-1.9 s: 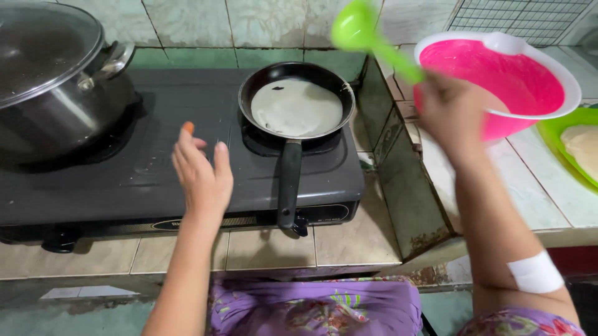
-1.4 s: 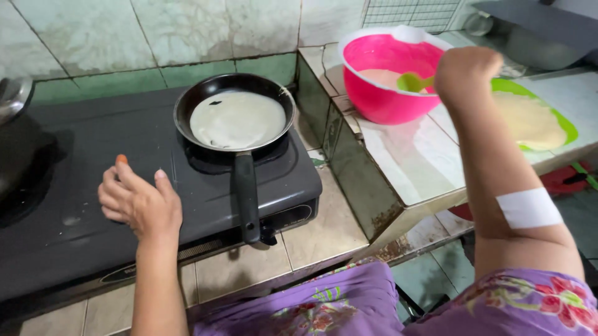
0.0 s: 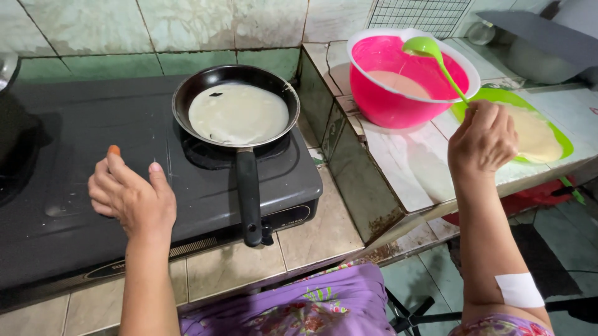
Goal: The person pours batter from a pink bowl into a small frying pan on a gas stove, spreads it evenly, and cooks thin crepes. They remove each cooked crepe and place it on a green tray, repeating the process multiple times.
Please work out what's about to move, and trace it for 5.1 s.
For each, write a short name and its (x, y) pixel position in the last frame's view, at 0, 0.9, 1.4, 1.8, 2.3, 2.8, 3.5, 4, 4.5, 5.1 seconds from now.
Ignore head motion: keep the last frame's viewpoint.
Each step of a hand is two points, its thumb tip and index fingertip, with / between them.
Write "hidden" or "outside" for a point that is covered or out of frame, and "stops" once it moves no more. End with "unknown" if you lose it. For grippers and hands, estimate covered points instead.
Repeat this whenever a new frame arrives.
green plastic ladle: (443, 67) (447, 70) (222, 60) (211, 67) (211, 68) (210, 74) (207, 76) (207, 75) (210, 73) (322, 0)
right hand: (477, 112)/(477, 113) (479, 109)/(483, 110) (284, 75)/(284, 68) (270, 75)/(270, 68) (267, 76)/(267, 69) (267, 80)/(266, 72) (264, 81)/(263, 75) (264, 80)/(262, 75) (266, 81)/(265, 72) (366, 35)/(370, 24)

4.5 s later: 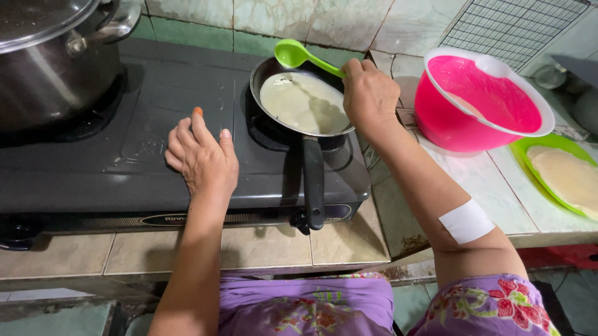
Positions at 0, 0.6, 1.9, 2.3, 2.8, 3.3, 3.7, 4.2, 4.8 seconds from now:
green plastic ladle: (315, 61) (429, 17) (512, 124) (525, 120) (537, 121) (524, 121) (534, 143) stops
pink mixing bowl with white rim: (481, 101) (481, 101) (481, 101) (481, 101) (481, 101) (481, 101) (488, 121) (520, 153) (548, 175)
left hand: (228, 136)/(195, 110) (225, 139)/(197, 116) (218, 142)/(191, 122) (207, 145)/(183, 122) (206, 155)/(188, 131) (207, 153)/(189, 131) (212, 147)/(190, 126) (211, 145)/(189, 124) (217, 139)/(189, 120)
right hand: (346, 80)/(347, 72) (457, 56)/(463, 46) outside (586, 120)/(583, 105) (552, 120)/(544, 117) (504, 130)/(511, 132) (534, 157)/(532, 156) outside/(597, 210) outside

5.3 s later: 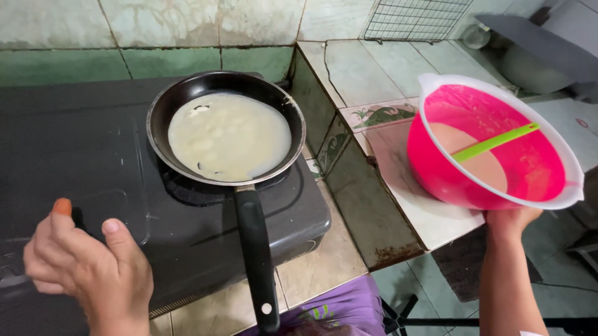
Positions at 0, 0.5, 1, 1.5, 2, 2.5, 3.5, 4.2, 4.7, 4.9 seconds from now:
pink mixing bowl with white rim: (491, 145) (454, 152) (460, 150) (464, 136) (472, 140) (481, 146) stops
left hand: (116, 222)/(67, 209) (123, 222)/(90, 207) (127, 223)/(90, 204) (122, 220)/(67, 209) (128, 219)/(67, 205) (135, 225)/(82, 213) stops
right hand: (530, 171)/(532, 159) (494, 189)/(502, 183) (511, 192)/(513, 189) (508, 181)/(503, 168) unknown

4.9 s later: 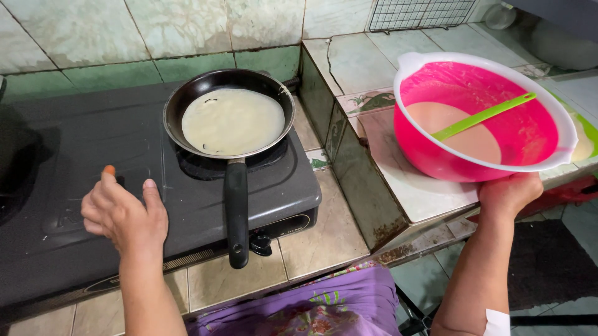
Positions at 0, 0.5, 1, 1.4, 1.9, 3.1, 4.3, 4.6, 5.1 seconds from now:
right hand: (516, 154)/(516, 145) (517, 155)/(516, 146) (519, 155)/(516, 145) (518, 154)/(515, 145) (503, 155)/(508, 147) (514, 155)/(513, 145) (503, 156)/(508, 148) stops

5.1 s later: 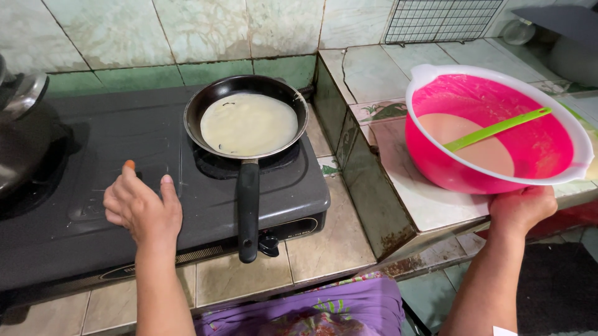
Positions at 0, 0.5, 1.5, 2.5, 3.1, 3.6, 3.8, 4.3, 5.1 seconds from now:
green plastic ladle: (486, 132) (486, 132) (486, 132) (503, 134) (500, 139) (542, 103) (561, 154) (575, 120) (559, 156)
left hand: (170, 181)/(129, 164) (170, 182)/(129, 165) (171, 181)/(129, 164) (170, 182)/(134, 168) (168, 187)/(136, 172) (167, 188)/(136, 172) (163, 190)/(132, 173) (162, 192)/(133, 177) (177, 189)/(143, 163)
right hand: (523, 171)/(527, 160) (524, 169)/(527, 160) (523, 169)/(526, 160) (556, 132)/(559, 109) (515, 144)/(514, 140) (577, 103)/(568, 107) outside/(596, 142) outside/(597, 122) outside

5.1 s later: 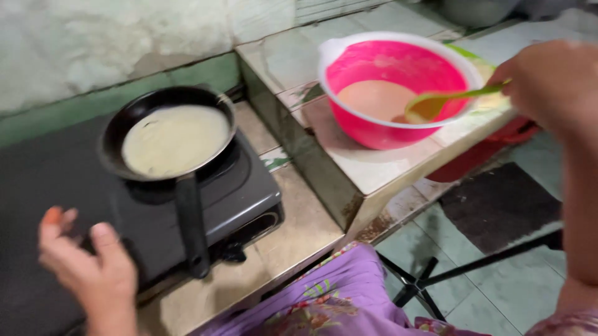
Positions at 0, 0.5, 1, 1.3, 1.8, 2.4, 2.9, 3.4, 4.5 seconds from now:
green plastic ladle: (456, 95) (392, 79) (410, 62) (399, 82) (381, 85) (381, 86) (383, 77) (382, 79) (411, 82)
left hand: (107, 227)/(55, 212) (228, 268)/(205, 230) (223, 249)/(222, 234) (221, 247)/(222, 235) (227, 248)/(224, 236) stops
right hand: (505, 85)/(489, 84) (425, 76)/(423, 75) (436, 64)/(437, 60) (424, 84)/(412, 78) (410, 79)/(406, 75) (408, 77)/(406, 77) (416, 77)/(408, 73) (408, 70)/(408, 67) (431, 72)/(432, 68)

